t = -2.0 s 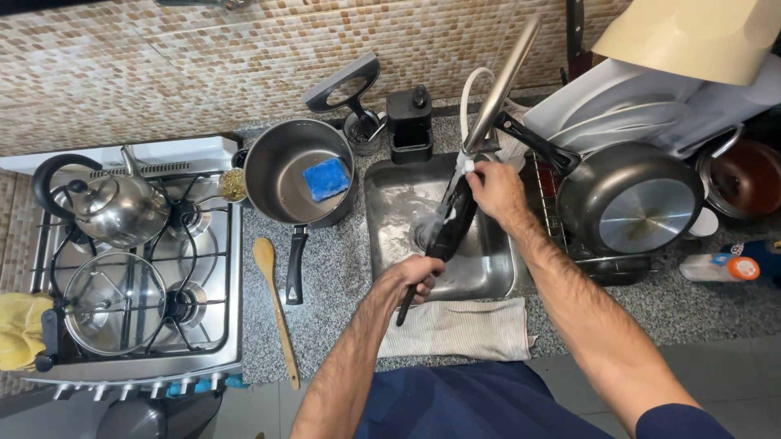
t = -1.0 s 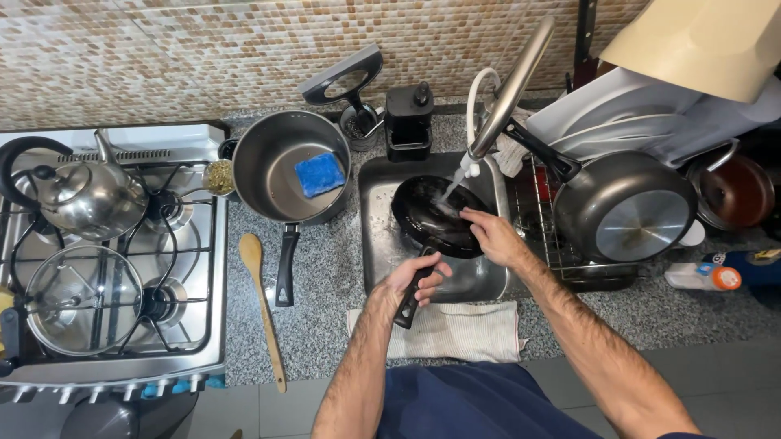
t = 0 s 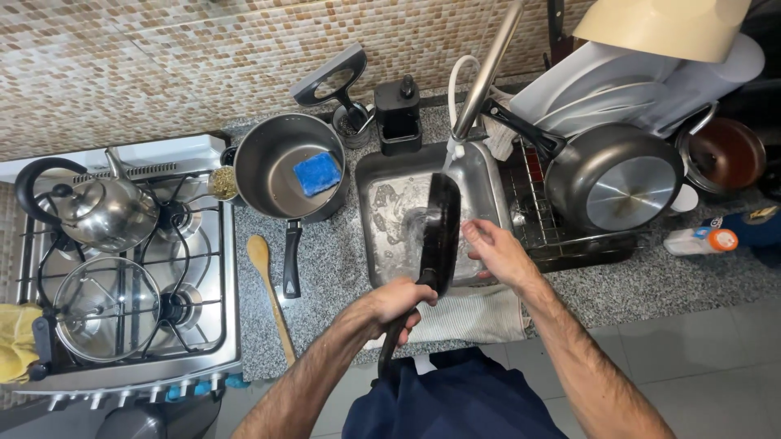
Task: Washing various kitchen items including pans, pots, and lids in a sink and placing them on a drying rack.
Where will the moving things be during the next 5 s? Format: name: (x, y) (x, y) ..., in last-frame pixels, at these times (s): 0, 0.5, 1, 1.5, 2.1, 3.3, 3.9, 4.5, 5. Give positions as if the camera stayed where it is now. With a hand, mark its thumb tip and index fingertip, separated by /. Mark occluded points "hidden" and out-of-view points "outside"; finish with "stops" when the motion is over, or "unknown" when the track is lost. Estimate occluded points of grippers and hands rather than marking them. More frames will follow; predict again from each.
black frying pan: (439, 234) (447, 232) (437, 199) (431, 207) (426, 247) (559, 227) (599, 192) (661, 185) (617, 217)
metal faucet handle: hidden hidden hidden hidden (461, 137) (531, 142) hidden hidden hidden
left hand: (432, 295)/(431, 305) (422, 302)/(408, 291) (419, 287)/(403, 274) (403, 294)/(391, 276) (386, 302)/(385, 294) (527, 240)/(501, 168) (551, 177)/(528, 174) (526, 146)/(542, 155) (463, 215)/(470, 212)
right hand: (466, 227)/(474, 222) (478, 247)/(487, 232) (469, 244)/(473, 211) (465, 241)/(467, 215) (446, 126)/(437, 128) (585, 221)/(601, 194) (630, 146)/(639, 128) (696, 86)/(706, 84) (653, 147)/(665, 135)

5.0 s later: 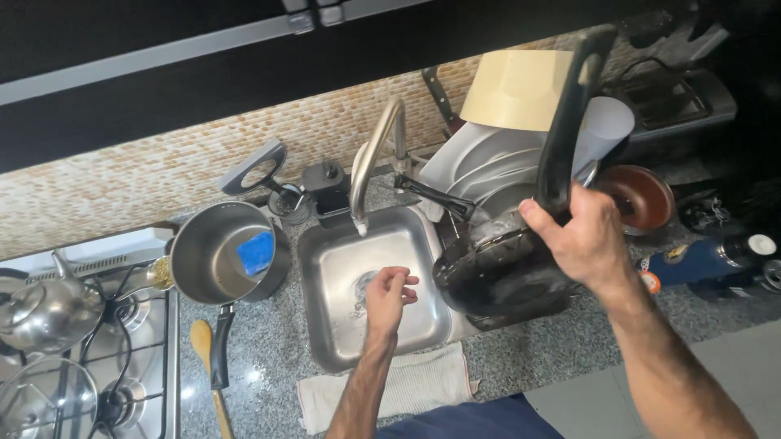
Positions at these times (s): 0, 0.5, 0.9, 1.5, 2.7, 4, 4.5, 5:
black frying pan: (510, 268) (399, 277) (400, 258) (396, 256) (389, 263) (529, 246) (546, 219) (539, 240)
gray pot with silver base: (503, 215) (503, 215) (503, 215) (503, 215) (503, 215) hidden (519, 184) (518, 198)
left hand: (401, 274)/(409, 270) (368, 199)/(376, 187) (379, 188)/(387, 177) (380, 186)/(389, 183) (384, 195)/(381, 193) (442, 201)/(451, 204) (441, 155)/(444, 168) (453, 153)/(449, 167)
right hand: (523, 206)/(536, 194) (430, 255)/(436, 255) (424, 237)/(431, 236) (419, 228)/(422, 230) (406, 240)/(408, 239) (592, 163)/(591, 163) (617, 131)/(615, 137) (542, 169)/(560, 133)

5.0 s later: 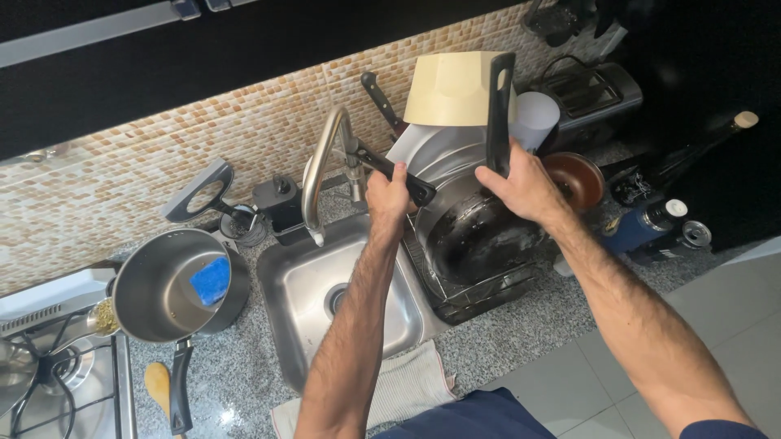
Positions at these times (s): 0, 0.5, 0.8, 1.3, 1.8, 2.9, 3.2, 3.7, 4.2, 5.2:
black frying pan: (491, 234) (472, 233) (475, 235) (451, 244) stops
gray pot with silver base: (461, 198) (447, 213) (450, 212) hidden hidden hidden hidden hidden hidden hidden
dark gray saucepan with black handle: (177, 287) (177, 287) (177, 287) (177, 287) (177, 287) (177, 287) (177, 287) (199, 305) (170, 351) (153, 376)
blue sponge: (210, 280) (210, 280) (210, 280) (210, 280) (210, 280) (210, 280) (210, 280) (223, 294) (217, 331) (253, 305)
left hand: (398, 162)/(396, 176) (398, 177)/(397, 192) (409, 185)/(413, 197) (373, 295)/(371, 288) (270, 428)/(266, 422) outside/(120, 431) (140, 408)/(153, 404) (204, 396)/(206, 413) outside outside
right hand: (480, 168)/(492, 133) (428, 188)/(456, 154) (431, 182)/(462, 146) (419, 216)/(429, 213) (342, 385)/(338, 355) (316, 388)/(324, 367) (333, 381)/(339, 354) (272, 378)/(271, 358) (195, 359)/(170, 327) (180, 369)/(192, 320)

